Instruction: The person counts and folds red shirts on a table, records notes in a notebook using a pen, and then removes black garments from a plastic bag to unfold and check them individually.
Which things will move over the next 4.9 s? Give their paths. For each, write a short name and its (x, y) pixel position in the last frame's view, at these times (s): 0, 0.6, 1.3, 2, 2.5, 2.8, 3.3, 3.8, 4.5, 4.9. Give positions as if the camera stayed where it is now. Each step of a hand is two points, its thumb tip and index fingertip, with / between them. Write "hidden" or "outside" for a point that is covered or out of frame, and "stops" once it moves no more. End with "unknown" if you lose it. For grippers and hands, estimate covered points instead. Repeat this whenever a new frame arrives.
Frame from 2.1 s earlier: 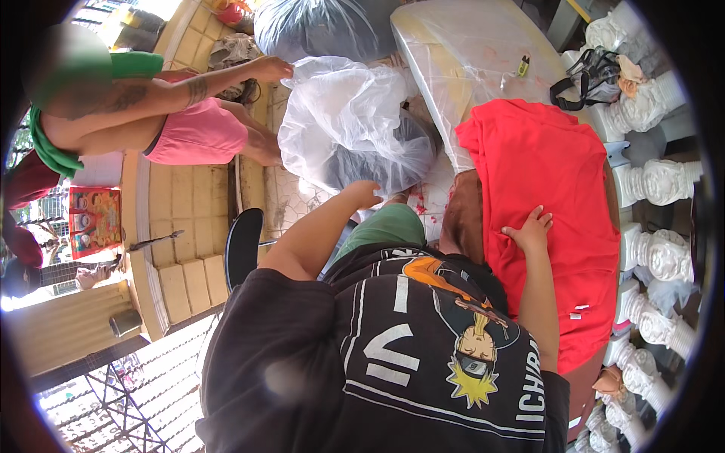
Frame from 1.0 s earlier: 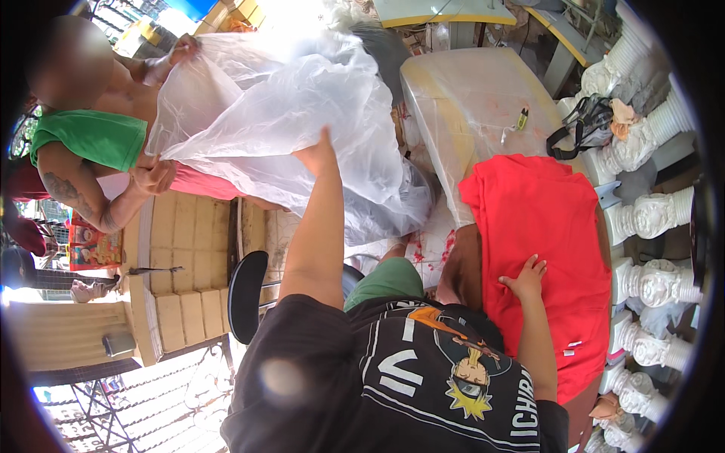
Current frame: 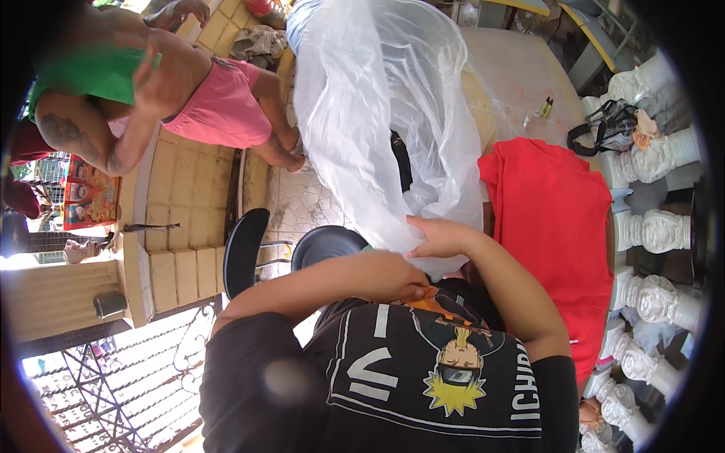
large translucent plastic bag with black garments: (385, 136) (384, 147) (402, 169) (398, 199) (399, 198) (392, 197) (394, 204) (433, 225) (580, 273) (580, 273)
left hand: (422, 304)/(418, 287) (333, 236)/(332, 227) (386, 244)/(393, 214) (372, 213)/(359, 200) (371, 210)/(365, 188) (340, 199)/(334, 167) (339, 220)/(326, 209) (388, 180)/(387, 182) (502, 241)/(541, 236) (469, 287)/(512, 304)
right hand: (410, 260)/(402, 222) (452, 259)/(469, 233) (433, 266)/(454, 267) (445, 267)/(467, 283) (440, 265)/(459, 275) (441, 262)/(450, 250) (439, 265)/(445, 251) (440, 267)/(440, 245) (550, 355)/(549, 360) (489, 307)/(474, 319)

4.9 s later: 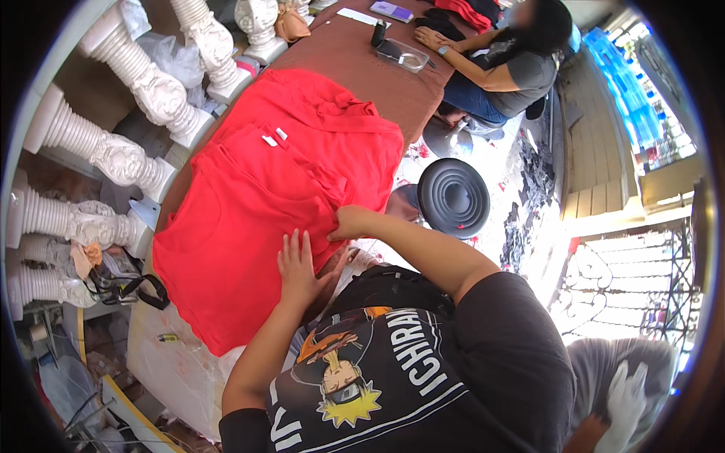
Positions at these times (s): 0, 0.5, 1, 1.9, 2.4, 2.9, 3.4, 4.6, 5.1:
stack of red shirts: (238, 243) (225, 230) (240, 230) (240, 235) (240, 240) (237, 235) (241, 239) (236, 230) (235, 239)
left hand: (333, 275)/(304, 233) (261, 210)/(255, 206) (329, 242)/(316, 228) (270, 225)/(269, 213) (323, 251)/(323, 233) (285, 229)/(284, 237) (221, 215)/(228, 222) (236, 211)/(232, 208) (305, 222)/(289, 214)
right hand: (327, 244)/(347, 235) (338, 220)/(345, 211) (372, 198)/(382, 197) (347, 242)/(359, 231) (347, 244)/(363, 243) (326, 237)/(339, 225) (354, 235)/(361, 228) (341, 201)/(349, 198) (312, 200)/(321, 203)

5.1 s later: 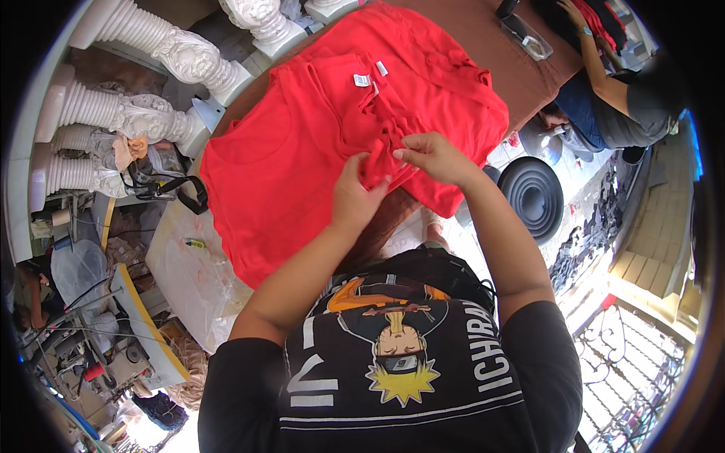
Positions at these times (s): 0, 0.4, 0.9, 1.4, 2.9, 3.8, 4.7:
left hand: (384, 172)/(368, 157) (329, 149)/(321, 140) (334, 154)/(328, 147) (342, 160)/(336, 150) (338, 161)/(334, 151) (337, 161)/(329, 154) (392, 178)/(357, 143)
right hand: (399, 152)/(407, 158) (424, 154)/(427, 144) (427, 146)/(438, 132) (415, 148)/(425, 140) (423, 150)/(416, 137) (400, 150)/(408, 142) (381, 160)/(383, 157)

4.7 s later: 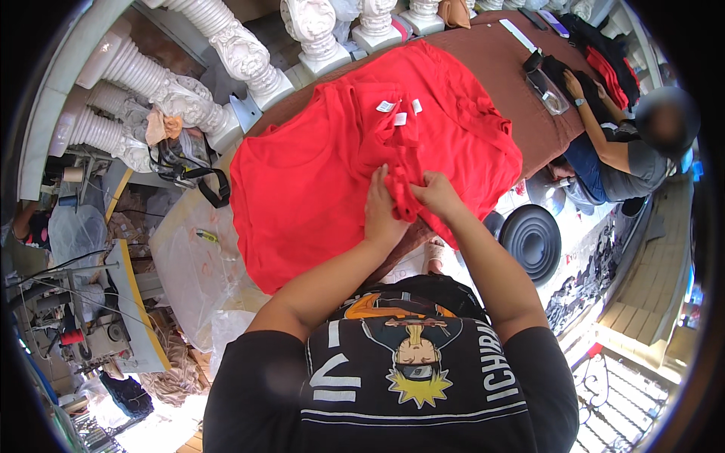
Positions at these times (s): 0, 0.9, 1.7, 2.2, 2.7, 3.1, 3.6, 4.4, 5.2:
stack of red shirts: (323, 181) (318, 183) (399, 148) stops
small notebook: (246, 111) (246, 111) (246, 111) (246, 111) (246, 111) (240, 110) (226, 114) (443, 128) (446, 147)
ballpoint pen: hidden hidden hidden hidden (241, 104) (233, 102) (220, 98) (441, 76) (457, 62)
left hand: (412, 206)/(388, 169) (369, 267)/(366, 257) (402, 261)/(398, 237) (351, 220)/(351, 220) (252, 138)/(246, 143) (236, 129)/(236, 133) (222, 153)/(223, 151) (454, 188)/(456, 162) (438, 155)/(427, 144)
right hand: (405, 188)/(406, 186) (358, 179)/(370, 162) (485, 185)/(491, 197) (378, 148)/(376, 117) (383, 156)/(382, 126) (383, 156)/(382, 126) (376, 148)/(376, 119) (434, 115)/(430, 109) (456, 106)/(447, 102)

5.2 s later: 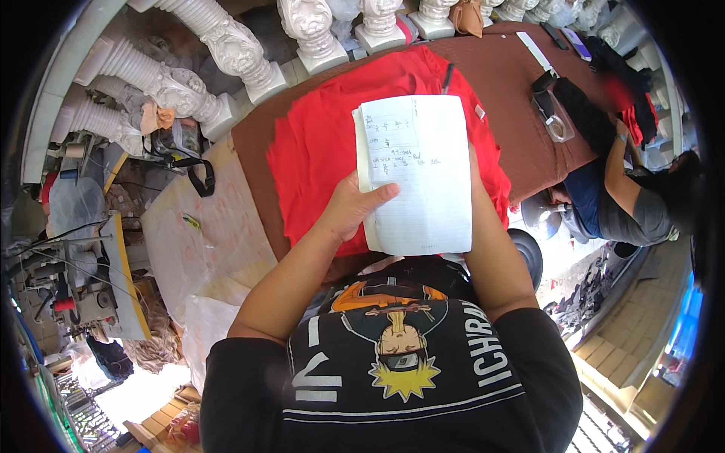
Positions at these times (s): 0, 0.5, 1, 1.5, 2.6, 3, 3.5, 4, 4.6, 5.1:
small notebook: (415, 173) (387, 177) (386, 172) (386, 172) (383, 181) stops
ballpoint pen: (447, 79) (426, 122) (390, 192) (420, 174) (397, 155) (397, 164) (392, 168) (389, 168) (397, 159) (369, 161)
left hand: (398, 185)/(395, 167) (377, 183)/(366, 175) (376, 199)/(374, 184) (399, 198)/(398, 217) (368, 189)/(364, 190) stops
right hand: (435, 130)/(427, 124) (439, 144)/(431, 141) (403, 187)/(398, 189) (398, 168)/(405, 190) (372, 159)/(382, 163) (375, 161)/(383, 177) (372, 166)/(380, 179) (371, 167)/(381, 179) (376, 161)/(384, 173) (356, 179)/(356, 181)

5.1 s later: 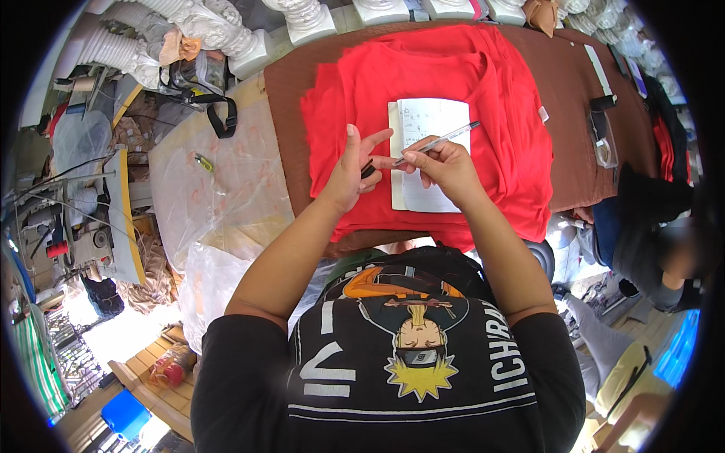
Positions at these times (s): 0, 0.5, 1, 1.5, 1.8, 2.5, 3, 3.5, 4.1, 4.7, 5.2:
stack of red shirts: (428, 136) (428, 136) (428, 136) (428, 136) (428, 136) (436, 141) (439, 135) (435, 136) (442, 73) (448, 126) (461, 123)
small notebook: (431, 154) (431, 154) (431, 154) (431, 154) (431, 154) (275, 108) (277, 159) stops
ballpoint pen: (439, 142) (406, 154) (373, 156) (228, 144) (240, 143) hidden hidden hidden hidden hidden hidden
left hand: (348, 124)/(391, 136) (380, 141)/(409, 143) (372, 149)/(379, 158) (241, 152)/(230, 149) (371, 152)/(354, 125) (245, 124)/(245, 116) (318, 196)/(303, 184) (344, 202)/(341, 198) (278, 24)/(306, 8) (370, 85)/(366, 85) (427, 165)/(408, 159)
right hand: (409, 153)/(407, 154) (391, 173)/(394, 171) (403, 130)/(395, 137) (476, 149)/(484, 138) (483, 199)/(487, 217) (526, 208)/(526, 207) (519, 196)/(535, 192) (531, 193)/(531, 182) (620, 121)/(608, 97) (472, 249)/(471, 243) (525, 211)/(539, 213)

